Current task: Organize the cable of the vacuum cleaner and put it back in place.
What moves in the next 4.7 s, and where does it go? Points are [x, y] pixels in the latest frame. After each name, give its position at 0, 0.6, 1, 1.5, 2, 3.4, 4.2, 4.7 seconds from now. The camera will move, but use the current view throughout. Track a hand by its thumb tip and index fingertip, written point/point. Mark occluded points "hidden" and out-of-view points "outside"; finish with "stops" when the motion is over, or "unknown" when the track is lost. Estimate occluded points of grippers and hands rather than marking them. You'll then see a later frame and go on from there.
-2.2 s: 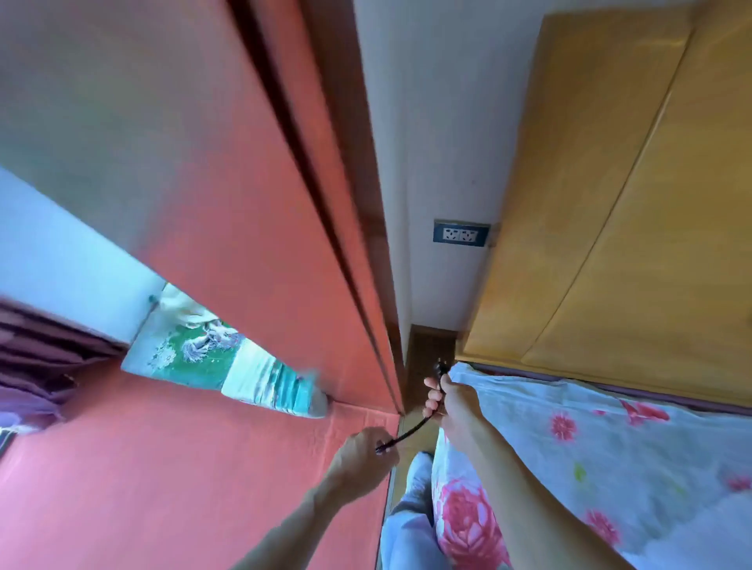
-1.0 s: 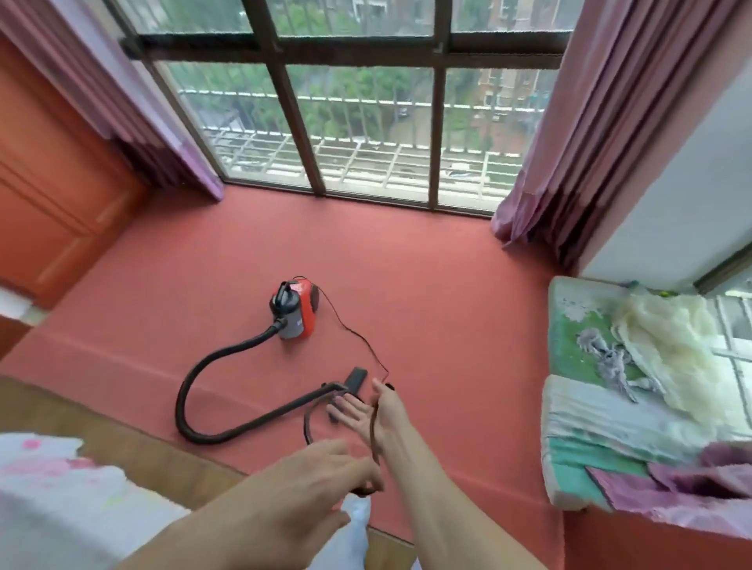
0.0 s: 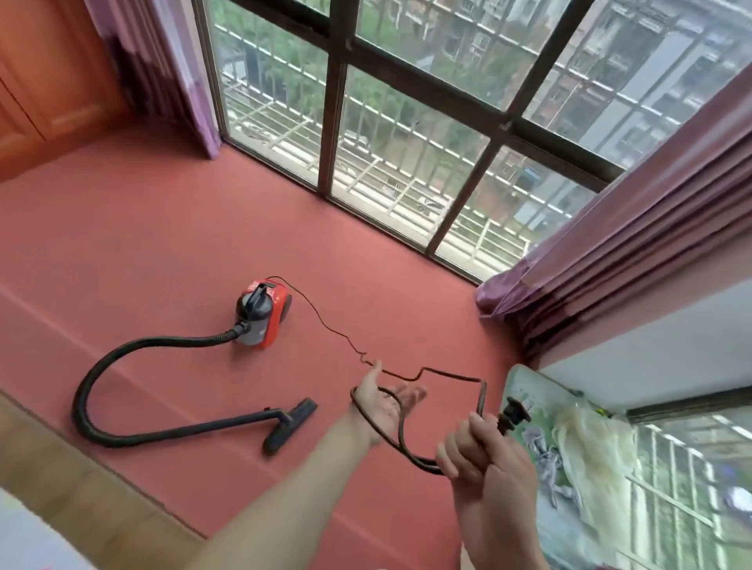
black power cord with plug: [411, 452] [525, 363] [506, 339] [385, 291] [265, 265] [378, 150] [301, 163] [297, 206]
left hand: [386, 358]/[411, 382] [463, 295]/[470, 297] [508, 303]/[509, 289] [371, 282]/[399, 282] [170, 261]/[167, 248] [327, 149]/[333, 146] [295, 167]/[295, 144] [305, 208]/[312, 203]
right hand: [467, 416]/[493, 439] [594, 349]/[602, 352] [524, 315]/[520, 328] [356, 238]/[344, 261] [313, 227]/[314, 222] [409, 121]/[410, 125] [299, 167]/[304, 163] [263, 206]/[269, 212]

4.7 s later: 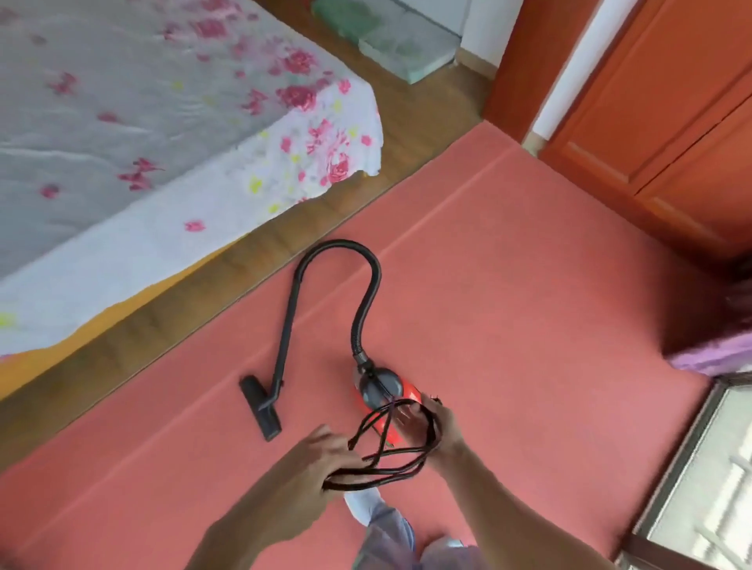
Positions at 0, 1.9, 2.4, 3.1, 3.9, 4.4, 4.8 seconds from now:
black power cord with plug: [385, 452] [397, 440] [373, 470] [411, 440] [369, 387] [365, 386] [335, 401]
red canister vacuum cleaner: [388, 397] [388, 397] [388, 397] [388, 397] [388, 402] [384, 428] [319, 431]
left hand: [351, 466]/[357, 485] [380, 430]/[384, 421] [370, 448]/[383, 453] [407, 412]/[414, 419] [387, 388]/[384, 383] [375, 398]/[372, 399] [326, 416]/[326, 414]
right hand: [411, 390]/[399, 399] [405, 389]/[420, 412] [424, 390]/[417, 387] [407, 425]/[410, 431] [377, 381]/[386, 393] [374, 389]/[385, 397] [375, 356]/[375, 361]

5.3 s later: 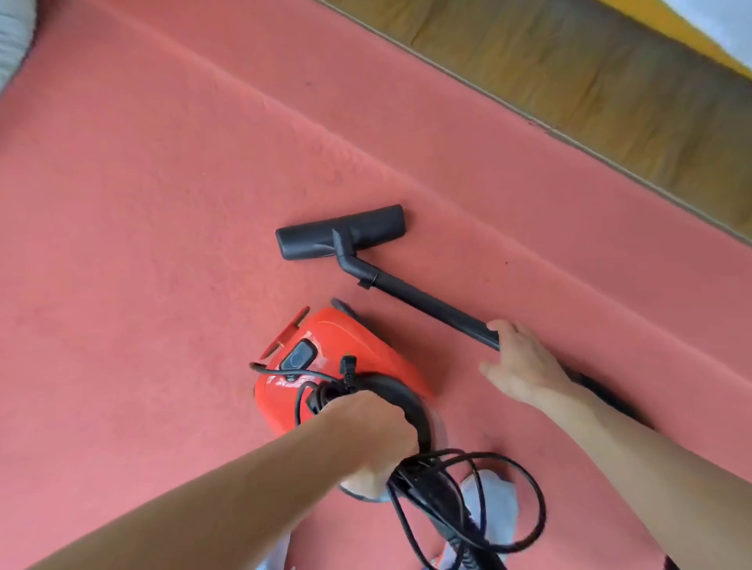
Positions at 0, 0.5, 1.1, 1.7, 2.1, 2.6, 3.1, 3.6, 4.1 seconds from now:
black power cord with plug: [435, 476] [424, 474] [422, 462] outside hidden hidden hidden hidden outside
red canister vacuum cleaner: [350, 400] [339, 394] [334, 414] outside hidden hidden hidden hidden outside
black vacuum wand with hose and floor nozzle: [458, 320] [450, 347] [453, 367] hidden hidden hidden hidden hidden outside
left hand: [394, 474]/[381, 458] [394, 467]/[392, 453] [388, 464]/[386, 440] outside unknown
right hand: [483, 361]/[490, 323] [479, 379]/[486, 352] [486, 404]/[506, 395] outside/[142, 420] unknown

